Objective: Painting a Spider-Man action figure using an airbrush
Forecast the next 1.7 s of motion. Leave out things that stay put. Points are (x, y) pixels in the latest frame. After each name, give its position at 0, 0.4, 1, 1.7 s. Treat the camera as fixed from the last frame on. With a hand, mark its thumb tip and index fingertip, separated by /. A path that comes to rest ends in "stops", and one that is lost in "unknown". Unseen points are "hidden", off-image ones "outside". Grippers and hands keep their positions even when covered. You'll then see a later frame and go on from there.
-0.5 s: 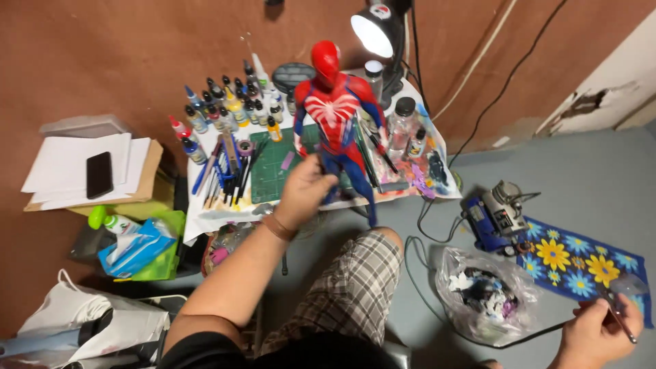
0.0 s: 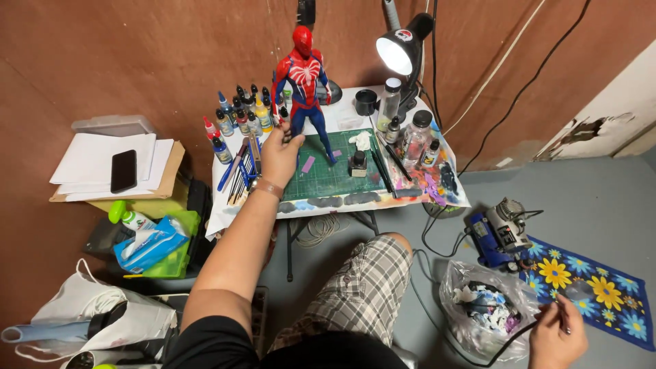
red and blue Spider-Man figure: (304, 92) (280, 90) (259, 98) (256, 103)
airbrush with black hose: (562, 313) (505, 286) (504, 276) (504, 273)
left hand: (302, 136)/(298, 125) (284, 134)/(277, 122) (267, 137)/(260, 126) (268, 139)/(258, 125)
right hand: (556, 304)/(558, 297) (497, 279)/(497, 270) (497, 269)/(494, 262) (497, 265)/(495, 257)

